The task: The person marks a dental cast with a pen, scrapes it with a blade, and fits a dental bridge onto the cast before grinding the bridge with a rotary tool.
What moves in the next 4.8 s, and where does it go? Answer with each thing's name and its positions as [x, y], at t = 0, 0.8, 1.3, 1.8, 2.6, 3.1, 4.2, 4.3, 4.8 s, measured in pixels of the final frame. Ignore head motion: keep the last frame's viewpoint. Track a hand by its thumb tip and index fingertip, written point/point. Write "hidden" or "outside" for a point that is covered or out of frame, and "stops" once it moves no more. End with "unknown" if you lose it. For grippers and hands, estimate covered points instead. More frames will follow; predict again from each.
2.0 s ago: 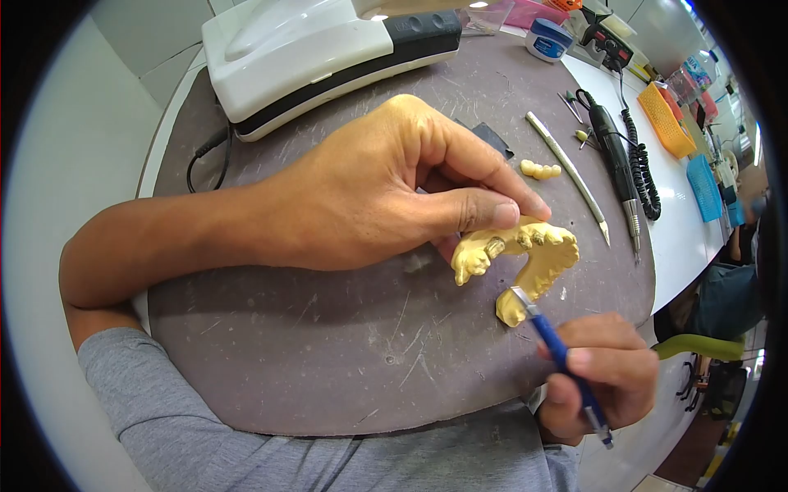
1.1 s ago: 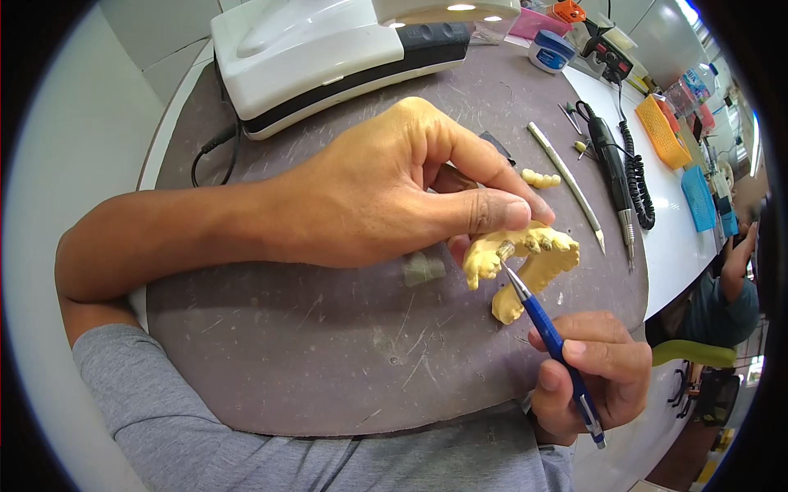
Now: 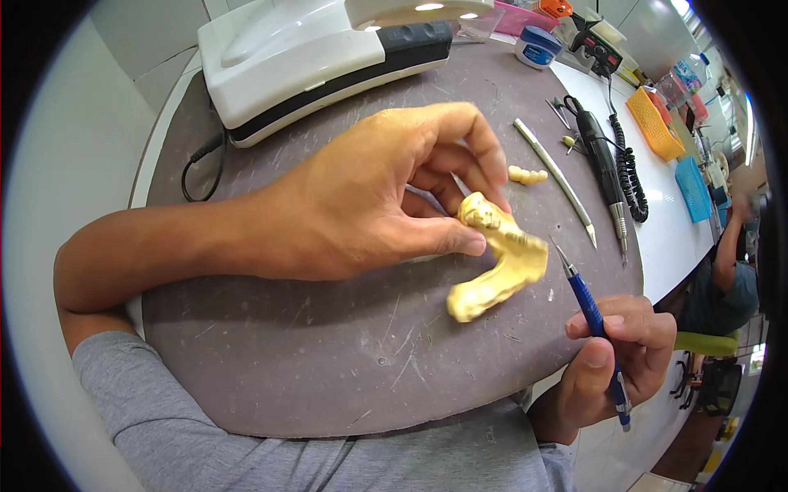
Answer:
yellow dental cast: [508, 258] [485, 288] [484, 290] [484, 292] [474, 280] [480, 280] [469, 273] [466, 269] [474, 276]
blue mechanical pencil: [597, 331] [558, 332] [550, 335] [584, 350] [546, 354] [559, 362] [540, 360] [543, 354] [540, 362]
left hand: [483, 257]/[500, 193] [475, 257]/[499, 229] [476, 258]/[500, 230] [481, 262]/[505, 231] [487, 250]/[518, 214] [486, 254]/[517, 215] [499, 243]/[525, 221] [498, 243]/[527, 224] [499, 248]/[522, 230]
right hand: [574, 342]/[615, 321] [522, 331]/[562, 319] [522, 331]/[561, 323] [541, 349]/[586, 331] [515, 350]/[553, 340] [531, 359]/[565, 346] [512, 353]/[545, 342] stops

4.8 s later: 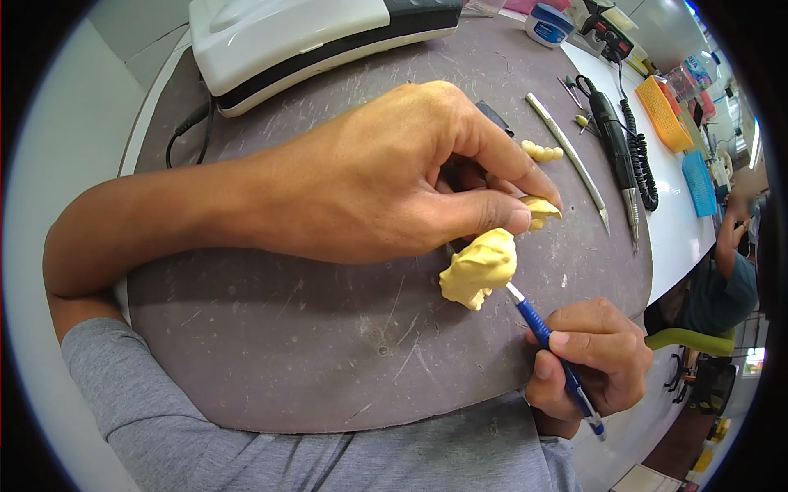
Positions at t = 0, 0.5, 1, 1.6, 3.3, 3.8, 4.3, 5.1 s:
yellow dental cast: [488, 258] [490, 260] [499, 269] [490, 250] [539, 266] hidden hidden [521, 246]
blue mechanical pencil: [555, 355] [555, 353] [558, 357] [573, 345] [582, 338] [583, 338] [584, 335] [617, 352]
left hand: [516, 228]/[539, 209] [511, 224]/[537, 210] [523, 232]/[542, 210] [516, 224]/[536, 188] [483, 295]/[491, 249] unknown
right hand: [522, 345]/[557, 334] [520, 346]/[555, 333] [518, 345]/[555, 333] [540, 335]/[576, 326] [549, 321]/[589, 319] [552, 322]/[591, 319] [550, 321]/[589, 314] [580, 359]/[636, 343]

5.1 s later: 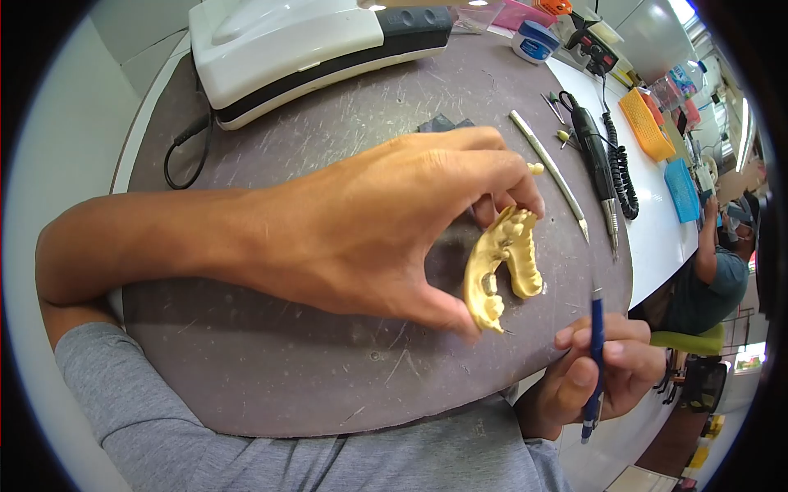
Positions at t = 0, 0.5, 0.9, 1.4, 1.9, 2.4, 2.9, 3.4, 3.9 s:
yellow dental cast: [502, 256] [499, 234] [498, 238] [498, 238] [476, 239] stops
blue mechanical pencil: [596, 351] [550, 348] [548, 349] [548, 348] [525, 348] [516, 352] stops
left hand: [461, 303]/[522, 217] [477, 306]/[528, 182] [491, 312]/[524, 180] [488, 310]/[521, 181] [472, 281]/[523, 172] [474, 284]/[499, 188] unknown
right hand: [560, 359]/[614, 342] [515, 346]/[565, 342] [512, 345]/[557, 337] [516, 348]/[564, 341] [484, 346]/[535, 343] [481, 347]/[526, 341] stops

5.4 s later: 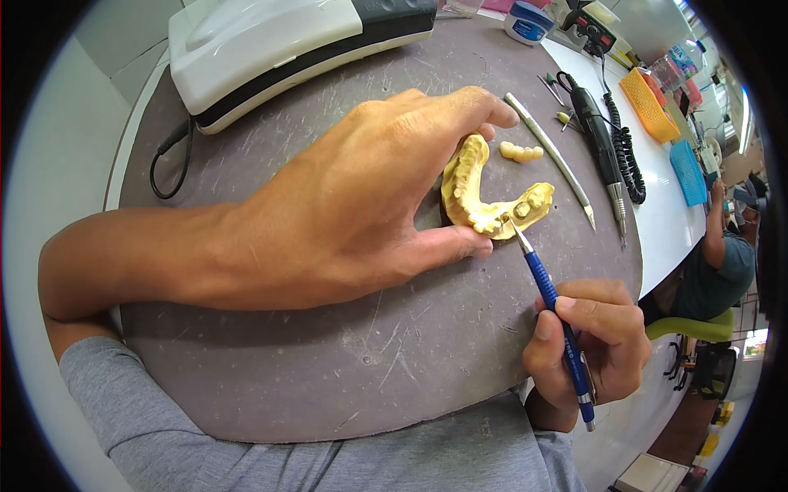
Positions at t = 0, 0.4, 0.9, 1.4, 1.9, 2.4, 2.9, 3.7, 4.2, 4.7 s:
yellow dental cast: [485, 204] [484, 205] [479, 195] [474, 185] [484, 240] [482, 245] [483, 245] [483, 243] [482, 240] [485, 228]
right hand: [525, 308]/[565, 302] [526, 309]/[566, 303] [525, 307]/[565, 297] [538, 323]/[577, 318] [514, 322]/[555, 314] [514, 316]/[553, 309] [513, 316]/[551, 311] [513, 315]/[552, 307] [516, 314]/[555, 309] [527, 318]/[560, 306]

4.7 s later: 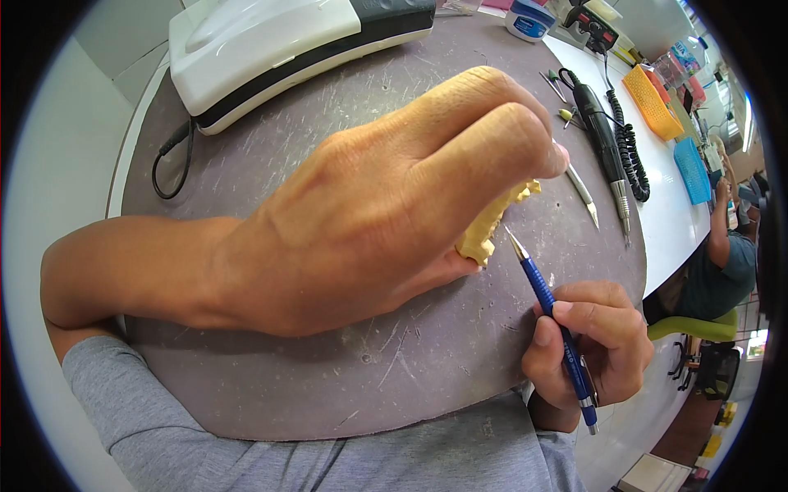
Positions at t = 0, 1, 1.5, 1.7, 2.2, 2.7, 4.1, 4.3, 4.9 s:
yellow dental cast: [486, 225] [483, 193] [487, 192] [489, 190] [486, 191] [484, 185] [484, 169] [476, 157] [455, 139]
blue mechanical pencil: [558, 325] [562, 334] [563, 332] [564, 331] [561, 332] [583, 319] [675, 287] [635, 170] [507, 86]
left hand: [480, 248]/[570, 156] [438, 230]/[520, 113] [444, 233]/[524, 111] [445, 232]/[521, 107] [444, 235]/[515, 109] [459, 236]/[505, 105] [468, 227]/[508, 91] [468, 195]/[491, 78] [454, 118]/[462, 95]
right hand: [530, 318]/[563, 305] [521, 325]/[563, 317] [526, 320]/[558, 310] [513, 319]/[551, 314] [514, 320]/[547, 314] [544, 294]/[577, 290] [624, 257]/[654, 249] [606, 158]/[612, 127] [532, 176]/[517, 144]

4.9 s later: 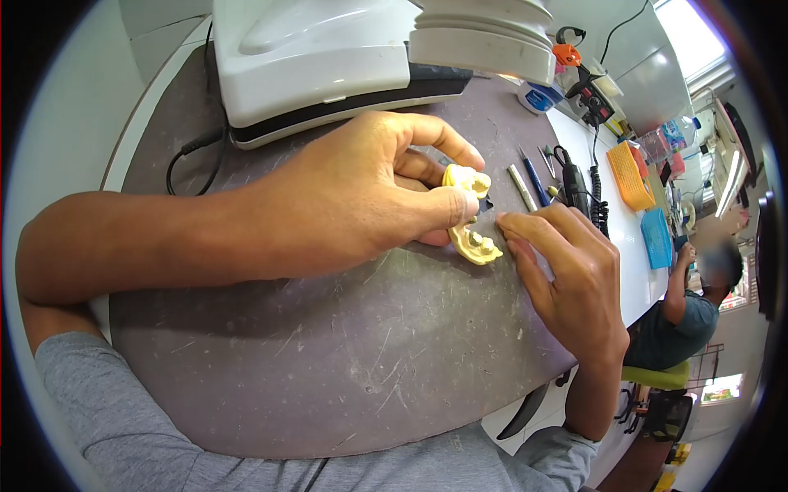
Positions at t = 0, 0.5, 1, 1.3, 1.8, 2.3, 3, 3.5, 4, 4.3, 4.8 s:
yellow dental cast: [469, 216] [470, 219] [473, 220] [474, 222] [476, 224] [476, 225] [476, 225] [474, 227] [470, 228] [452, 230] [462, 243]
ivory dental bridge: [522, 228] [520, 223] [509, 219] [493, 226] [487, 233] [478, 239] [474, 238] [473, 240] [473, 242] [454, 243] [466, 254]
left hand: [478, 204]/[480, 176] [467, 205]/[479, 177] [458, 232]/[478, 185] [461, 233]/[477, 188] [458, 234]/[478, 187] [463, 236]/[481, 188] [466, 240]/[481, 188] [458, 236]/[478, 191] [450, 237]/[475, 198] [421, 237]/[456, 198] [446, 257]/[445, 239]
right hand: [517, 248]/[512, 221] [529, 230]/[529, 215] [509, 230]/[507, 205] [498, 238]/[497, 211] [492, 246]/[492, 218] [491, 245]/[488, 216] [481, 242]/[489, 219] [482, 243]/[481, 227] [482, 251]/[484, 241] [563, 200]/[560, 188] [490, 174]/[473, 151]

